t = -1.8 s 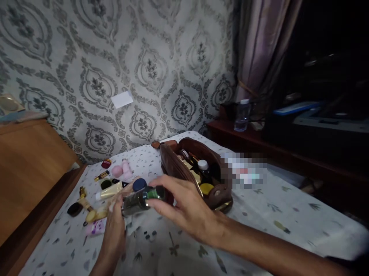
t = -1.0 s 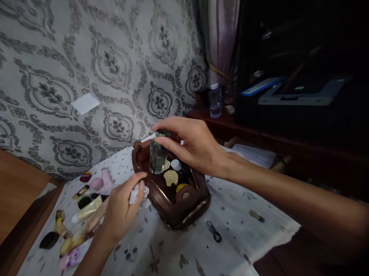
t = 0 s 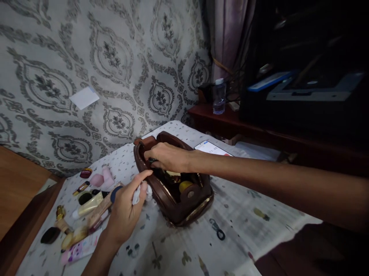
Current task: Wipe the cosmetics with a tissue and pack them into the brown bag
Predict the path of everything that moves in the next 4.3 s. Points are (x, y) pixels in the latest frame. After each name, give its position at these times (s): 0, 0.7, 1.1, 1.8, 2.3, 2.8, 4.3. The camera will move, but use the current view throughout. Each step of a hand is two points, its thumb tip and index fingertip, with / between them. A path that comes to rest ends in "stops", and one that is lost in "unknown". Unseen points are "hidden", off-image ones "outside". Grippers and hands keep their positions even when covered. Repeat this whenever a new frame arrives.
dark green bottle: (156, 170) (141, 167) hidden hidden hidden hidden hidden
white tissue: (140, 194) (122, 223) (102, 223) hidden hidden (67, 275) outside
pale pink tube with silver cap: (107, 176) (107, 176) (107, 176) (104, 173) (108, 169) (84, 242) (103, 255)
left hand: (145, 183)/(151, 172) (115, 234)/(128, 213) (97, 225)/(104, 219) (110, 181)/(108, 176) (106, 175)/(105, 168) (70, 245)/(79, 236) outside/(79, 256)
right hand: (153, 165)/(147, 164) (138, 227)/(146, 236) (114, 244)/(117, 254) (107, 241)/(114, 246) (111, 238)/(114, 243) (94, 260)/(99, 243) (117, 253)/(114, 247)

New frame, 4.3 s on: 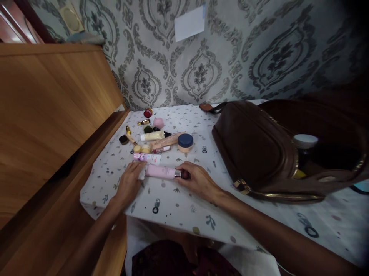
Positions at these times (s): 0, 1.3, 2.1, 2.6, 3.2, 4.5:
white tissue: (142, 173) (162, 186) (139, 174) (169, 183) (141, 176) (133, 181)
pale pink tube with silver cap: (163, 172) (168, 175) (162, 174) (173, 181) (162, 181) (156, 187)
left hand: (132, 180)/(146, 163) (155, 183)/(168, 174) (134, 177)/(144, 165) (163, 178)/(169, 178) (142, 170)/(142, 174) (125, 185)/(137, 171)
right hand: (176, 178)/(174, 173) (178, 179)/(177, 176) (175, 181)/(173, 174) (175, 185)/(177, 182) (172, 184)/(174, 184) (173, 188)/(172, 184)

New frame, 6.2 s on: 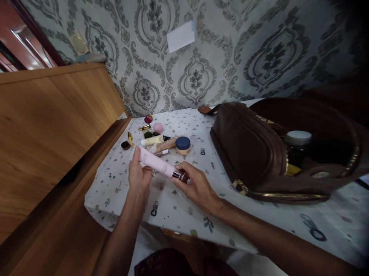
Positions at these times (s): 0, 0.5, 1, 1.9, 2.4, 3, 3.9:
white tissue: (159, 172) (160, 167) (166, 178) (189, 173) (210, 168) (272, 130) (281, 130)
pale pink tube with silver cap: (159, 164) (163, 155) (180, 162) (165, 180) outside outside (255, 114)
left hand: (139, 146)/(141, 147) (177, 165)/(174, 164) (172, 179)/(171, 168) (150, 166)/(152, 165) (207, 140)/(217, 144) (284, 125)/(287, 118) (281, 128)/(299, 123)
right hand: (172, 177)/(175, 175) (172, 171)/(174, 182) (179, 159)/(181, 163) (176, 186)/(173, 176) unknown

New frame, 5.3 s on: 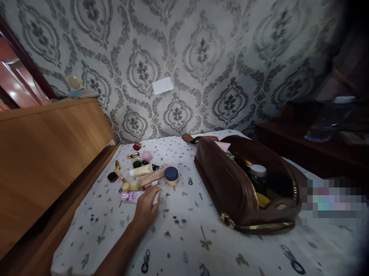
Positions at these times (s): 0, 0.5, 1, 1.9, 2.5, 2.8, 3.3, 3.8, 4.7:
white tissue: (157, 198) (161, 200) (154, 201) (140, 204) (144, 214) (173, 225) (144, 206) (140, 211) (145, 209)
cream tube with white cap: (142, 170) (142, 170) (145, 169) (149, 196) (157, 221) (152, 213) (157, 218) (158, 215) (161, 217)
left hand: (157, 196)/(163, 190) (161, 199)/(167, 193) (138, 177)/(141, 168) (151, 200)/(150, 195) (147, 219)/(148, 207) (172, 231)/(176, 212) (143, 210)/(145, 205) (139, 210)/(143, 203) (143, 209)/(148, 202)

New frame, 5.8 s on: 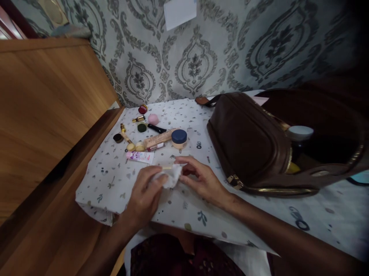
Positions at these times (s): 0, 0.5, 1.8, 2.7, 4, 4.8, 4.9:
white tissue: (171, 176) (156, 179) (149, 186) (145, 191) hidden (168, 158) (171, 166)
cream tube with white cap: (166, 168) (167, 175) (164, 181) (163, 185) (160, 184) (173, 151) (175, 151)
left hand: (158, 183)/(170, 179) (146, 184)/(156, 180) (141, 185)/(148, 173) (145, 174)/(142, 189) (143, 166)/(139, 181) (169, 155)/(175, 152) (177, 158)/(180, 154)
right hand: (178, 176)/(173, 161) (179, 178)/(173, 170) (175, 186)/(173, 175) (174, 189)/(171, 175) (173, 190)/(174, 181) (180, 174)/(183, 170) (182, 172)/(184, 168)

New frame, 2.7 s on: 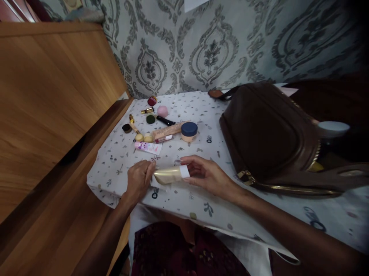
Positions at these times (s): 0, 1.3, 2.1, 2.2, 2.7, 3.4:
white tissue: (153, 179) hidden (177, 149) (181, 157) (183, 152) (188, 152)
cream tube with white cap: (171, 175) (168, 173) (184, 142) (186, 142) (186, 141) (189, 144)
left hand: (153, 163)/(150, 177) (153, 155)/(148, 169) (179, 146)/(185, 143) (187, 149)/(190, 146) (181, 138)/(189, 139) (190, 128)/(188, 140)
right hand: (182, 179)/(179, 166) (182, 179)/(183, 172) (191, 165)/(193, 161) (193, 163)/(194, 160) (195, 162)/(191, 162) (198, 160)/(187, 158)

